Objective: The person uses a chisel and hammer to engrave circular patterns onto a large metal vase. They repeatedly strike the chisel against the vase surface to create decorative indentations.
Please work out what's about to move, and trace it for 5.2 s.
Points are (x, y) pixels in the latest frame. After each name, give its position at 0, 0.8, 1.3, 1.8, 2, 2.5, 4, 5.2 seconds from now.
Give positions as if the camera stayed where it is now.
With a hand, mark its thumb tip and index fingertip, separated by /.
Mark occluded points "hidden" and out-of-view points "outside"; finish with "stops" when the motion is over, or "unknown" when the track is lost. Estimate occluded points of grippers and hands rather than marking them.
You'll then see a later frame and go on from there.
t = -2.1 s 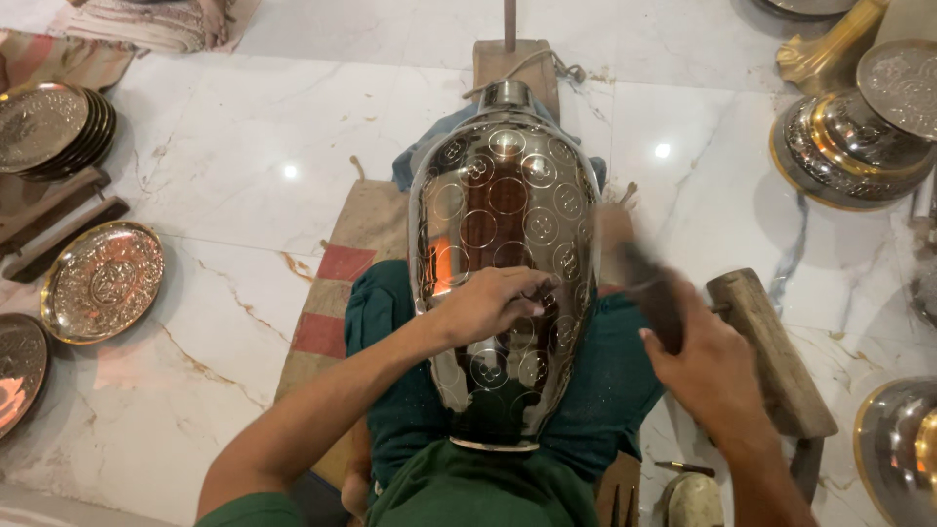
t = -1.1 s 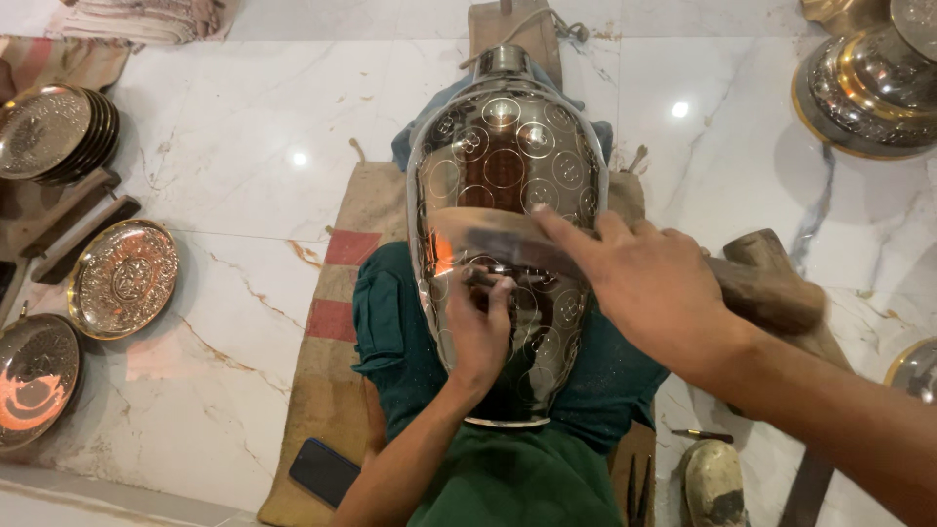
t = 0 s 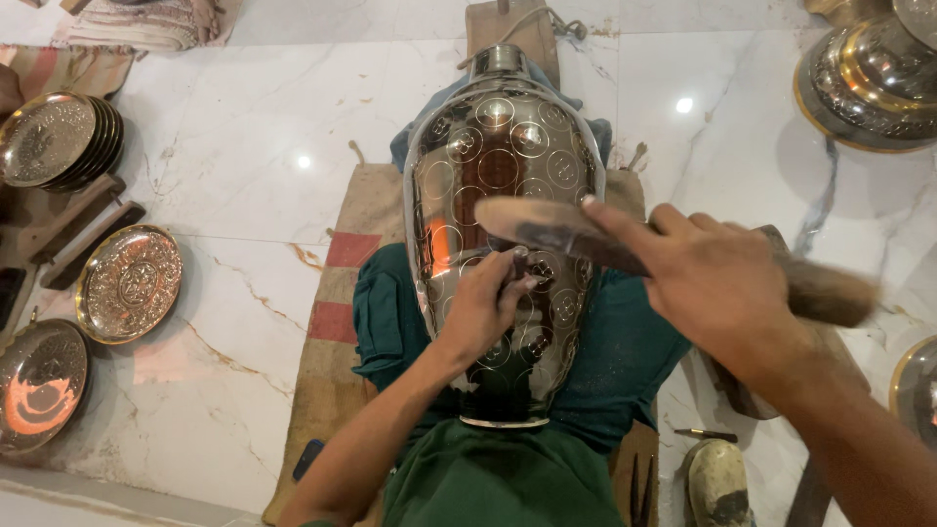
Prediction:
long wooden mallet stick: (674, 261) (659, 312) (624, 318) (693, 315) (683, 293) (634, 275) (623, 271) (610, 342)
small metal chisel: (520, 263) (565, 281) (555, 276) (555, 284) (545, 282) (487, 299) (529, 278) (557, 280)
left hand: (529, 281)/(524, 255) (552, 306)/(577, 277) (544, 299)/(564, 259) (541, 308)/(566, 275) (535, 306)/(551, 276) (506, 298)/(491, 292) (529, 294)/(528, 265) (544, 302)/(567, 265)
right hand: (650, 274)/(603, 201) (653, 341)/(691, 307) (629, 363)/(650, 300) (644, 348)/(682, 313) (647, 335)/(682, 273) (607, 290)/(526, 228) (655, 301)/(613, 230) (612, 378)/(645, 326)

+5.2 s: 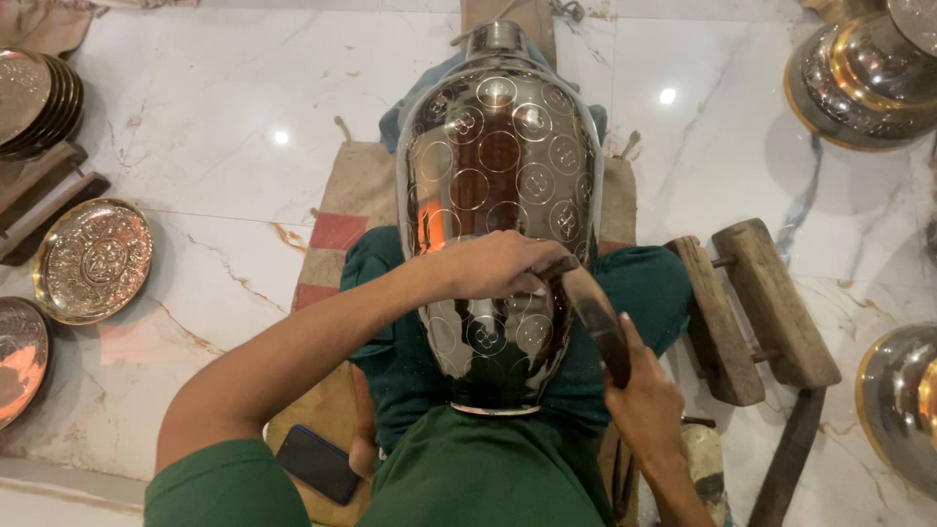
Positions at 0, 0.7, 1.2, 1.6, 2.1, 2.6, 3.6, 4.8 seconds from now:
long wooden mallet stick: (603, 331) (669, 291) (676, 272) (649, 272) (610, 260) (616, 255) (633, 246) (660, 357)
small metal chisel: (556, 269) (550, 262) (493, 261) (472, 288) (475, 275) (489, 273) (541, 258) (560, 264)
left hand: (542, 291)/(566, 254) (537, 287)/(556, 249) (508, 272)/(497, 249) (495, 285)/(480, 273) (496, 279)/(482, 270) (509, 274)/(493, 267) (540, 279)/(543, 248) (547, 267)/(569, 252)
right hand: (603, 367)/(638, 316) (639, 319)/(686, 265) (635, 278)/(591, 198) (591, 281)/(502, 221) (623, 271)/(564, 203) (608, 274)/(549, 202) (655, 292)/(625, 216) (631, 357)/(679, 341)

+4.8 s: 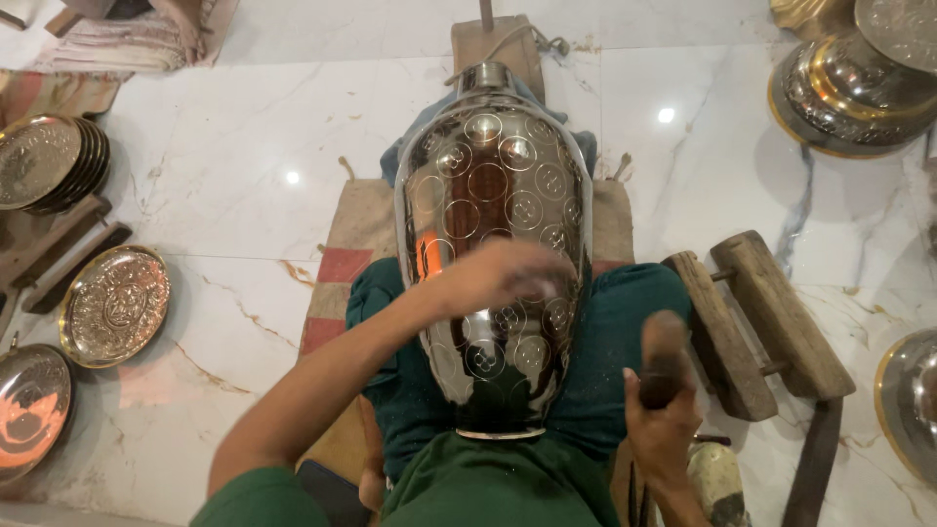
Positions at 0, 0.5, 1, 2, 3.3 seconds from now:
long wooden mallet stick: (660, 373) (670, 346) (646, 350) (661, 289) (614, 265)
small metal chisel: (550, 285) hidden hidden (503, 263) (494, 265)
left hand: (538, 290)/(558, 273) (481, 352)/(496, 320) (602, 515)/(664, 450) (495, 287)/(516, 247) (488, 282)/(492, 253)
right hand: (632, 375)/(678, 356) (617, 357)/(652, 329) (601, 354)/(640, 326) (629, 333)/(673, 280) (633, 301)/(602, 230)

